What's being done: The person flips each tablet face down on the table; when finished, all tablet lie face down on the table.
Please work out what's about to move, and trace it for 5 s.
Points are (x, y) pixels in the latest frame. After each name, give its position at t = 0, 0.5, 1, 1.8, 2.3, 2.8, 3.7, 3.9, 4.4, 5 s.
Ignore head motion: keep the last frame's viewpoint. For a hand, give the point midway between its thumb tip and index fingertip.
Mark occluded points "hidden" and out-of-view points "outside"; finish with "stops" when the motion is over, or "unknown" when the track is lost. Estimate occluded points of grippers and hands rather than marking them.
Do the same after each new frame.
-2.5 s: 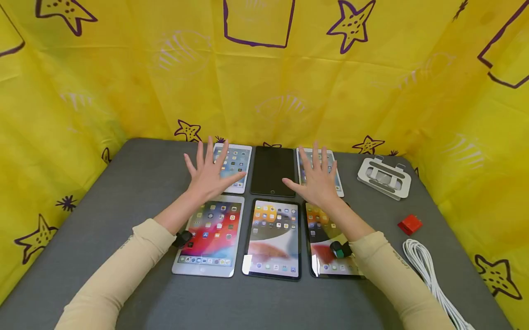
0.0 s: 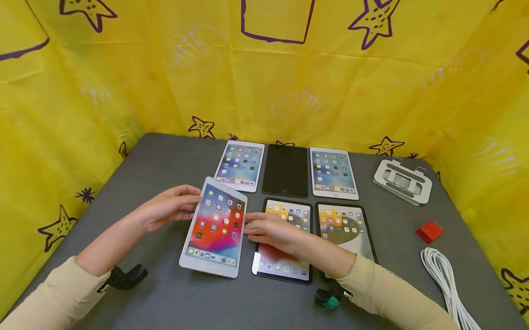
gold tablet with white bezel and red wallpaper: (216, 226) (221, 224) (227, 224) (232, 224) (242, 223) (241, 226) (222, 229) stops
left hand: (197, 197) (213, 193) (223, 194) (230, 208) (244, 258) (249, 264) (236, 269) stops
right hand: (242, 223) (234, 223) (233, 180) (234, 178) (242, 179) (248, 185) (246, 199) stops

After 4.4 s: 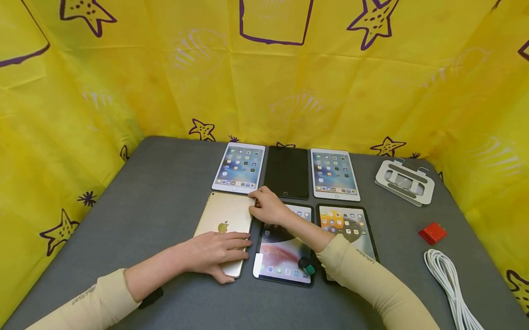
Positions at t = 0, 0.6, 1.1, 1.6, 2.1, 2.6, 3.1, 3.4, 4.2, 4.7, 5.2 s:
silver tablet with black bezel: (285, 241) (285, 241) (285, 241) (285, 241) (285, 241) (285, 241) (285, 240) (281, 237) (273, 232) stops
left hand: (237, 271) (239, 271) (248, 259) (261, 223) (259, 220) (257, 219) (255, 218) (255, 214) (258, 204) (263, 201) (267, 201)
right hand: (246, 203) (247, 203) (258, 201) (294, 208) (311, 221) (310, 222) (305, 222) (298, 223) (277, 220) (275, 220) (277, 213)

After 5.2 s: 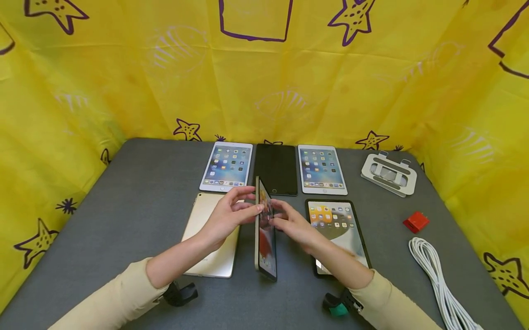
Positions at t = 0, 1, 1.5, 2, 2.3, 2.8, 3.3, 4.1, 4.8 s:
silver tablet with black bezel: (264, 227) (271, 227) (277, 226) (279, 226) (279, 229) (277, 232) (275, 237) stops
left hand: (255, 199) (264, 200) (282, 263) (288, 264) (292, 267) (299, 271) (300, 278) (300, 277) (311, 233)
right hand: (266, 211) (264, 182) (270, 182) (278, 183) (282, 186) (288, 189) (287, 196) (281, 205) (354, 215)

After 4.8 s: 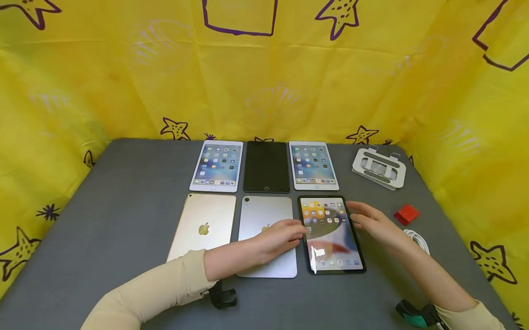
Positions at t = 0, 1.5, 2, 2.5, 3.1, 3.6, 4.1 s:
gray tablet with black bezel: (330, 234) (320, 225) (319, 224) (329, 224) (330, 225) (331, 225) (338, 225)
left hand: (304, 230) (301, 214) (312, 209) (323, 209) (329, 212) (349, 264) (360, 264)
right hand: (346, 211) (334, 224) (321, 223) (325, 189) (315, 176) (320, 176) (332, 176)

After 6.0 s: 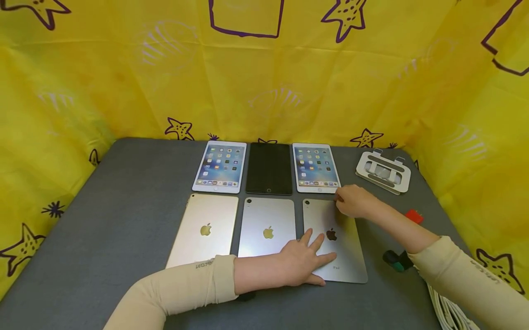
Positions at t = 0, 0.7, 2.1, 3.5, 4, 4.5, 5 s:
gold tablet with white bezel and blue wallpaper: (316, 168) (316, 168) (322, 162) (309, 157) (306, 156) (305, 157) (309, 161)
left hand: (329, 271) (296, 172) (302, 175) (311, 149) (305, 152) (302, 152) (300, 158)
right hand: (332, 200) (341, 159) (342, 165) (309, 165) (303, 173) (305, 178) (313, 180)

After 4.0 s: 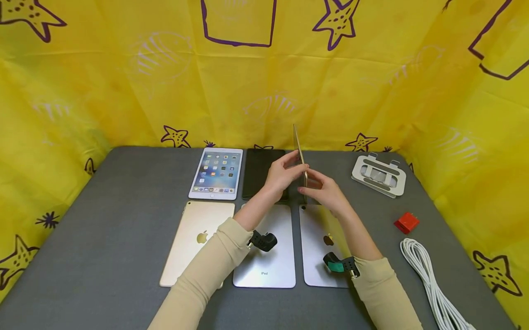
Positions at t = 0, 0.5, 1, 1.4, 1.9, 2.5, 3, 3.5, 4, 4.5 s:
gold tablet with white bezel and blue wallpaper: (301, 161) (300, 162) (305, 166) (311, 171) (315, 173) stops
left hand: (301, 157) (297, 157) (295, 164) (297, 177) (298, 179) (296, 173) (253, 160) (247, 173) stops
right hand: (299, 178) (301, 183) (309, 185) (316, 189) (321, 190) (322, 191) (296, 177) (283, 181) stops

